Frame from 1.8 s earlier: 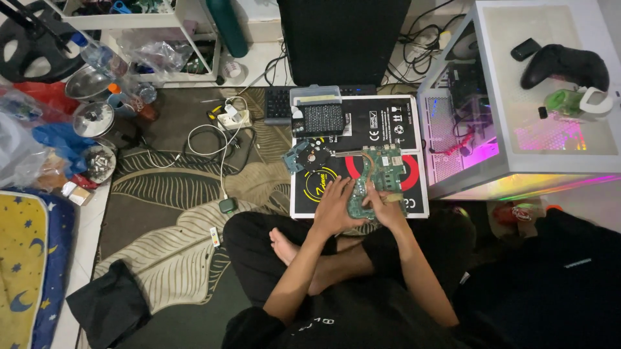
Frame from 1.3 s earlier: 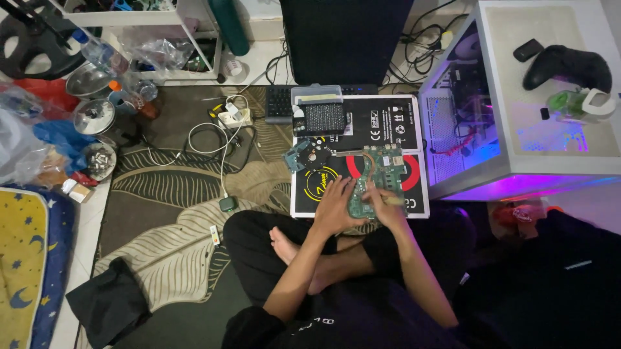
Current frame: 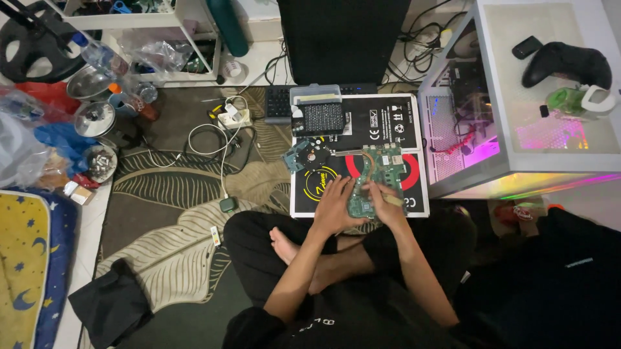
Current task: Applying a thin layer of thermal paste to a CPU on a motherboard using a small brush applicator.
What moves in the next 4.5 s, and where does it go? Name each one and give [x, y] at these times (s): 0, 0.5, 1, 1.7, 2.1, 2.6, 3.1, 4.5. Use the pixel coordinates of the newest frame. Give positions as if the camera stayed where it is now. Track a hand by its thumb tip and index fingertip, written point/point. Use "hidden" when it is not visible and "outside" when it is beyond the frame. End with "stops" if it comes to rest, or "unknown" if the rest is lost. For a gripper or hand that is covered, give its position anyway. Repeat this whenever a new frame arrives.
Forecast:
small wooden-handled brush: [387, 197] [387, 197] [382, 194] [401, 180] [388, 187] [396, 178] stops
left hand: [366, 224]/[354, 179] [367, 225]/[354, 180] [365, 223]/[353, 179] [365, 225]/[355, 180] [382, 215]/[366, 177] [380, 210]/[364, 178] stops
right hand: [370, 182]/[362, 189] [369, 184]/[361, 189] [357, 194]/[359, 196] [381, 173]/[380, 173] [369, 182]/[370, 184] [381, 172]/[377, 172] [379, 167]/[378, 171] [380, 172]/[376, 174]

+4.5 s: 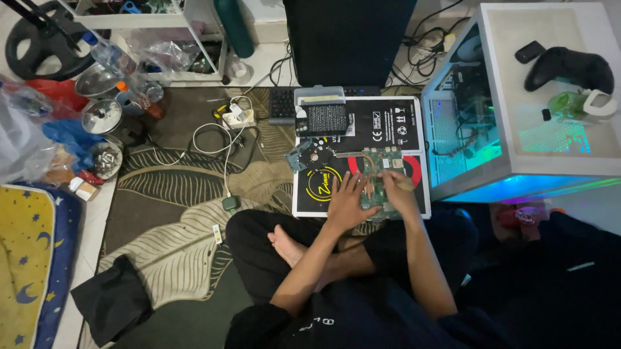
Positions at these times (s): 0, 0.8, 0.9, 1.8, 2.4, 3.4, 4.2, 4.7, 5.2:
right hand: [384, 173]/[379, 175] [389, 171]/[380, 177] [386, 172]/[378, 178] [379, 181]/[376, 188] stops

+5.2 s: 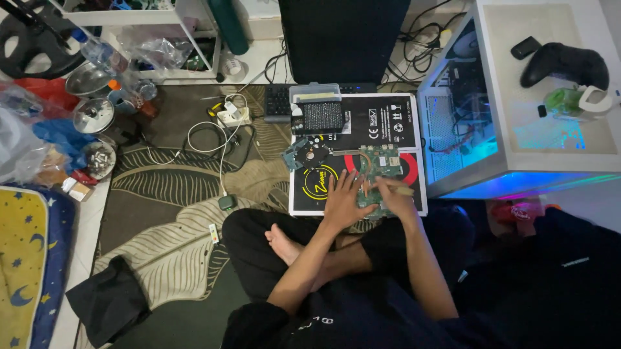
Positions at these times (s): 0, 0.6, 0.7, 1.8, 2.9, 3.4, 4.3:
small wooden-handled brush: [398, 189] [396, 187] [398, 184] [394, 184] [397, 183] [408, 179] [400, 185]
left hand: [379, 205]/[363, 177] [377, 206]/[362, 176] [377, 205]/[363, 176] [378, 207]/[363, 177] [380, 208]/[365, 178] [378, 208]/[363, 178] [378, 204]/[369, 193]
right hand: [376, 180]/[373, 187] [374, 182]/[371, 195] [375, 181]/[373, 194] [373, 181]/[372, 190] [378, 173]/[377, 181] [391, 172]/[385, 178] [384, 184]/[376, 175]

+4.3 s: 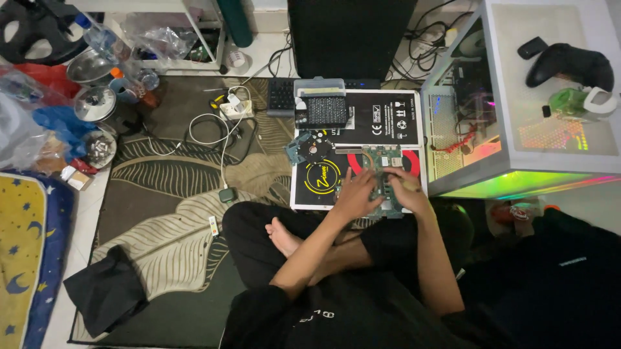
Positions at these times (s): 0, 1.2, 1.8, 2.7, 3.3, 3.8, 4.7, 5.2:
green laptop motherboard with copper heat pipe: [379, 179] [378, 181] [378, 181] [382, 187] [379, 189] [383, 187] [406, 185] [405, 183]
small wooden-handled brush: [405, 181] [410, 170] [413, 169] [415, 176] [407, 177] [414, 177] [394, 182] [391, 185]
left hand: [383, 199]/[374, 189] [387, 188]/[379, 161] [387, 189]/[384, 160] [390, 196]/[382, 161] [386, 189]/[374, 160] [355, 175]/[357, 153] [361, 186]/[360, 178] [360, 186]/[360, 178]
right hand: [389, 179]/[381, 170] [395, 157]/[396, 155] [400, 159]/[400, 156] [399, 163]/[400, 163] [393, 166]/[396, 165] [397, 169]/[395, 163] [379, 170]/[376, 167] [373, 173]/[369, 170]

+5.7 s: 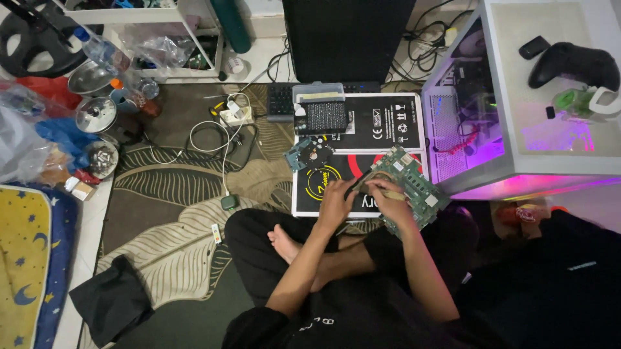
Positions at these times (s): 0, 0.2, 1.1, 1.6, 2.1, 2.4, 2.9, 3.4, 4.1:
small wooden-handled brush: [389, 194] [389, 194] [388, 197] [388, 198] [389, 197] [390, 195] [390, 194] [389, 194] [411, 202]
right hand: [369, 185]/[366, 181] [373, 177]/[368, 178] [372, 182]/[366, 183] [372, 185]/[367, 181] [373, 185]/[367, 183] [375, 182]/[369, 180] [373, 181]/[368, 179] [373, 181]/[367, 179] [397, 185]/[390, 182]

